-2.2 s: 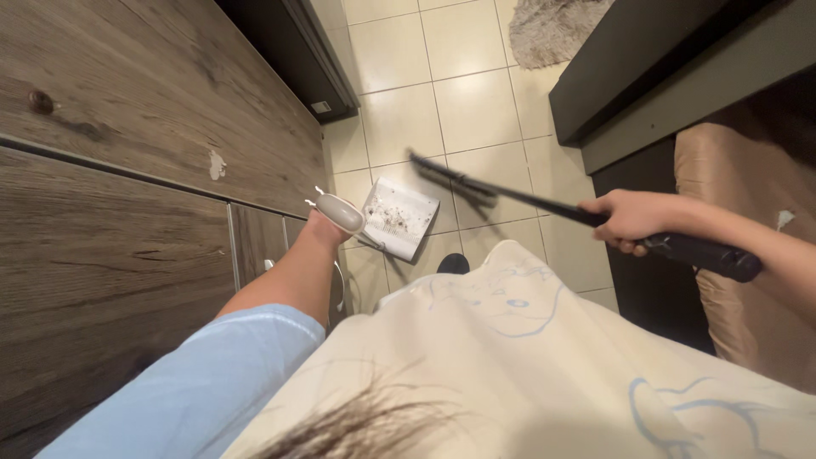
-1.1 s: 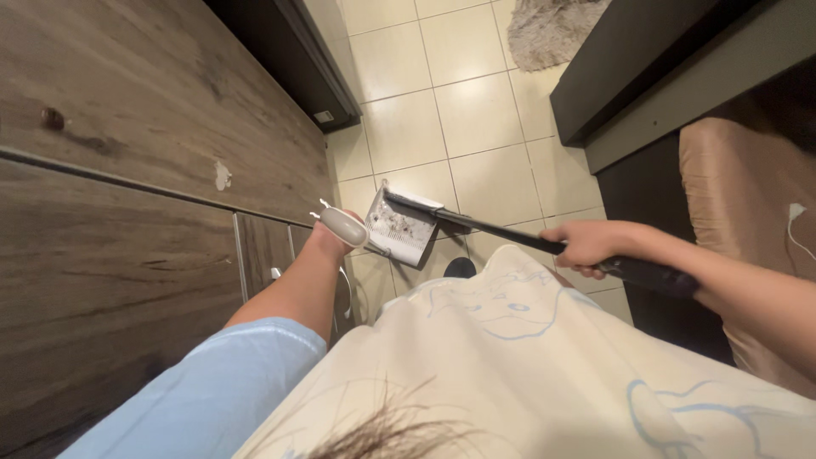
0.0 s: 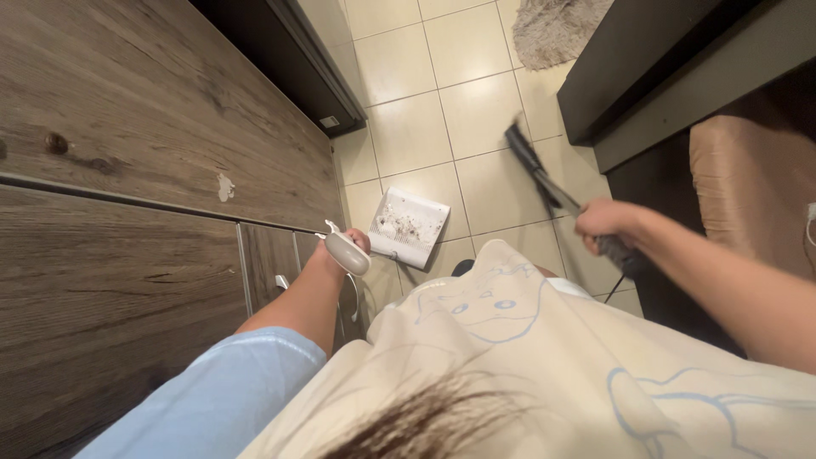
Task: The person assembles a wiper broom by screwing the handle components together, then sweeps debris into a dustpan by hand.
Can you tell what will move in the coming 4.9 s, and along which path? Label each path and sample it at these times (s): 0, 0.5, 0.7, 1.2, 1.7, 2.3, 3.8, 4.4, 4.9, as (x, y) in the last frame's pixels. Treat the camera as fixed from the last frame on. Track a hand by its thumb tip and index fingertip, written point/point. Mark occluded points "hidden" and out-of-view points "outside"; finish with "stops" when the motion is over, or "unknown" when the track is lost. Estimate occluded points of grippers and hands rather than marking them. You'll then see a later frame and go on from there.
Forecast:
black long-handled broom: (558, 195) (574, 193) (600, 187) (554, 190) (520, 171) (594, 101) (538, 121) (567, 136) (499, 149)
white long-handled dustpan: (400, 232) (404, 233) (404, 235) (410, 231) (415, 228) (417, 227) (418, 235) (421, 242) (406, 245)
left hand: (359, 252)/(360, 251) (342, 241)/(342, 239) (351, 224)/(355, 223) (360, 235)/(365, 237) (360, 231)/(367, 235) (358, 231)/(368, 237) (355, 244)/(366, 251) (358, 260)/(372, 267) (337, 261)/(359, 258)
right hand: (581, 233)/(582, 237) (628, 228)/(619, 218) (639, 223)/(636, 219) (567, 217)/(569, 219) (571, 191)/(559, 179) (615, 119)/(623, 119) (573, 132)/(578, 133) (572, 150)/(577, 151) (533, 182)/(537, 185)

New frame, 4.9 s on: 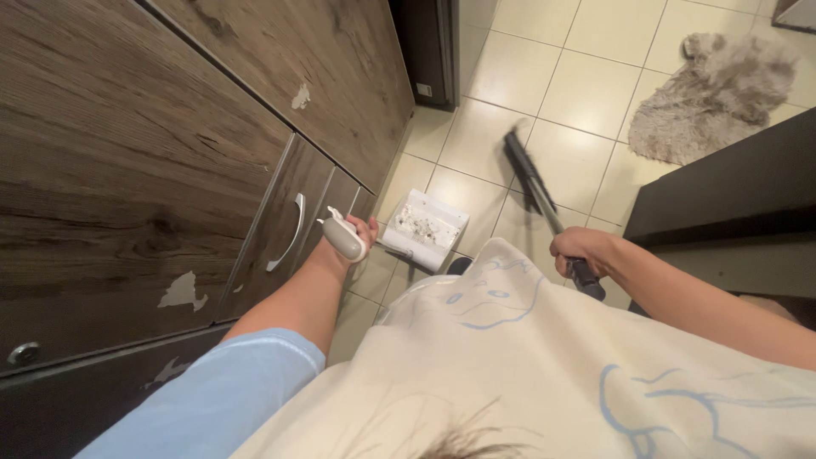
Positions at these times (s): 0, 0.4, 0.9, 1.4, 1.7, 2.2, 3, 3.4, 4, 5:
black long-handled broom: (543, 204) (519, 209) (554, 135) (572, 106) (566, 78) (549, 127) (535, 188) (567, 151) (538, 207) (536, 203)
white long-handled dustpan: (414, 235) (406, 226) (398, 219) (416, 206) (418, 204) (416, 211) (405, 226) stops
left hand: (350, 212)/(369, 221) (346, 211)/(360, 218) (324, 213)/(342, 220) (341, 213)/(353, 216) (343, 226)/(346, 226) (336, 216)/(347, 218) (334, 195)/(344, 204) (340, 203)/(340, 207) (351, 199)/(350, 206) (349, 204)/(350, 208)
right hand: (554, 251)/(556, 256) (554, 251)/(552, 232) (579, 176)/(591, 186) (590, 139)/(592, 144) (594, 109)/(600, 114) (606, 160)/(608, 160) (626, 212)/(615, 188) (636, 185)/(633, 176) (640, 235)/(618, 206) (627, 226)/(608, 200)

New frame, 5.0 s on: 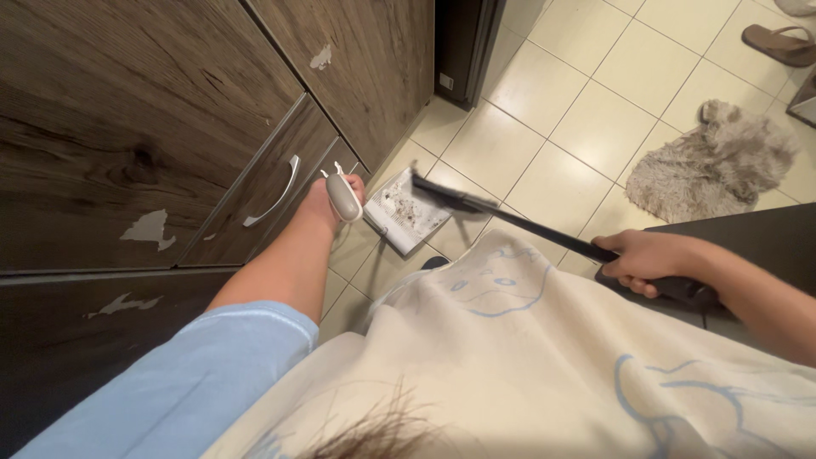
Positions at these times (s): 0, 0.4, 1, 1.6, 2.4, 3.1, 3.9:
black long-handled broom: (529, 226) (554, 208) (534, 198) (523, 223) (520, 231) (544, 234) (511, 258)
white long-handled dustpan: (400, 214) (397, 215) (400, 218) (389, 219) (394, 224) (402, 231) (390, 232)
left hand: (345, 176)/(345, 181) (338, 181)/(335, 184) (335, 182)/(337, 187) (325, 183)/(328, 190) (325, 180)/(329, 189) (327, 194)/(334, 201) (331, 188)/(335, 193)
right hand: (609, 272)/(597, 241) (623, 252)/(619, 227) (580, 234)/(583, 239) (573, 263)/(578, 243) (552, 269)/(556, 276) (598, 268)/(592, 265) (548, 309)/(547, 311)

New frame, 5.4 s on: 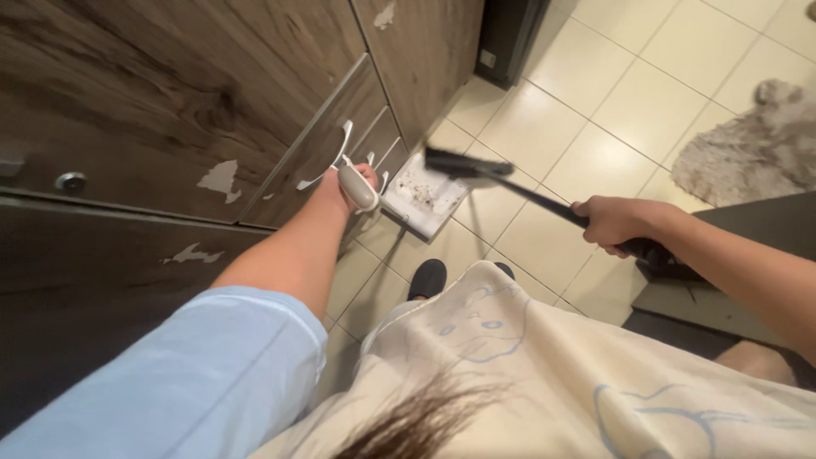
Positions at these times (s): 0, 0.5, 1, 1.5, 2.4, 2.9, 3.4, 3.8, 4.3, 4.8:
black long-handled broom: (533, 196) (587, 184) (562, 220) (581, 209) (567, 234) (538, 237) (622, 232) (588, 273) (588, 260) (576, 195)
white long-handled dustpan: (414, 199) (418, 203) (418, 208) (420, 210) (435, 222) (432, 222) (432, 221) (431, 220) (427, 224) (418, 237)
left hand: (352, 163)/(354, 169) (347, 163)/(353, 173) (356, 165)/(360, 173) (363, 169)/(374, 174) (376, 190)/(380, 193) (372, 187)/(376, 192) (370, 184)/(377, 192) (374, 180)/(378, 187) (355, 192)/(360, 200) (332, 224)/(342, 230)
right hand: (601, 233)/(580, 206) (644, 228)/(638, 196) (621, 258)/(603, 232) (642, 258)/(640, 231) (582, 272)/(585, 276) (584, 269)/(574, 260) (651, 272)/(655, 279) (638, 330)/(635, 308) (654, 315)/(659, 283) (613, 224)/(621, 233)

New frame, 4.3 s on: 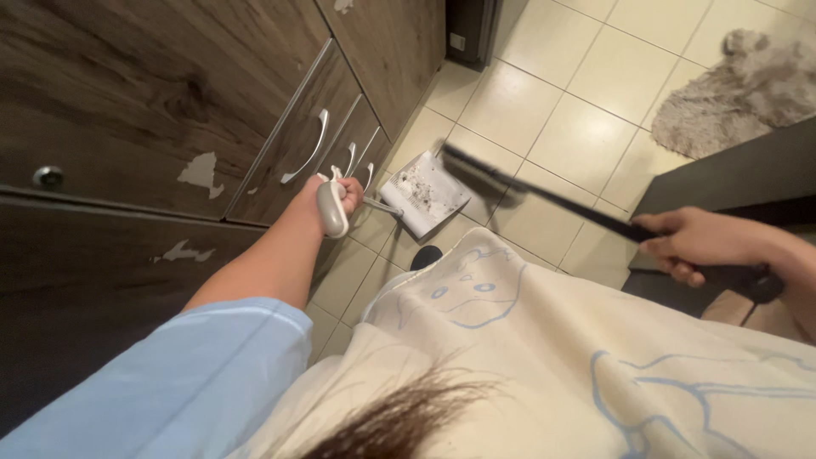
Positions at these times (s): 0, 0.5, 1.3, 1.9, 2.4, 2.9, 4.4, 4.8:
black long-handled broom: (574, 208) (556, 149) (539, 163) (538, 159) (530, 136) (499, 149) (518, 204) (562, 176)
white long-handled dustpan: (416, 199) (408, 212) (400, 217) (401, 218) (389, 225) (380, 224) (389, 224) (401, 212)
left hand: (341, 175)/(347, 182) (322, 209)/(332, 213) (311, 213)/(334, 214) (315, 208)/(326, 213) (302, 216)/(315, 221) (299, 216)/(305, 216) (317, 207)/(321, 209) (332, 194)/(336, 196)
right hand: (642, 249)/(645, 221) (595, 172)/(603, 181) (573, 185)/(576, 188) (564, 181)/(574, 183) (564, 160)/(577, 168) (540, 171)/(545, 176) (583, 222)/(572, 203) (626, 200)/(622, 197)

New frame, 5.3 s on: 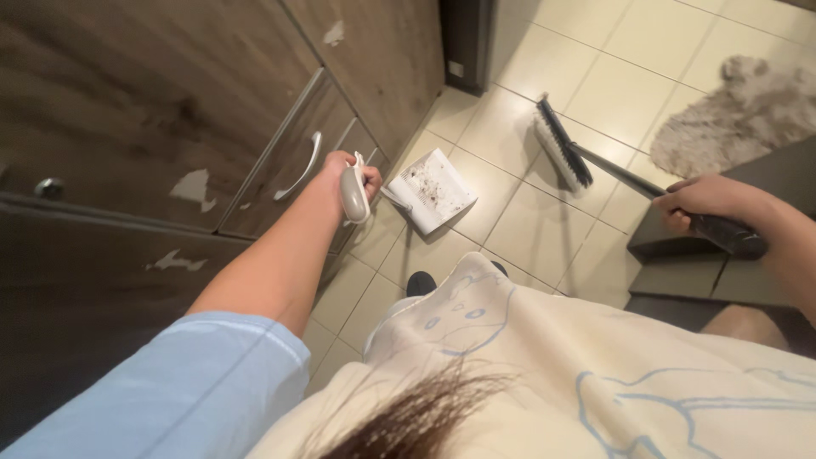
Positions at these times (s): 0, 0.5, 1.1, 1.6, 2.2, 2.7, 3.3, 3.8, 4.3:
black long-handled broom: (618, 172) (692, 219) (676, 221) (665, 194) (660, 162) (655, 156) (644, 155) (660, 150) (653, 160)
white long-handled dustpan: (422, 194) (478, 177) (505, 149) (519, 139) (518, 156) (519, 154) (509, 157) (540, 144) (524, 140)
left hand: (356, 164)/(360, 171) (407, 128)/(412, 136) (462, 77)/(460, 89) (504, 55)/(501, 66) (505, 74)/(515, 79) (503, 48)/(512, 87) (488, 28)/(490, 57) outside/(515, 16) (527, 23)/(510, 56)
right hand: (655, 207)/(666, 215) (720, 245)/(723, 255) (712, 241)/(713, 245) (719, 201)/(695, 200) (725, 162)/(681, 151) (725, 149)/(676, 143) (648, 136)/(621, 141) (690, 122)/(670, 128) (688, 167)/(669, 175)

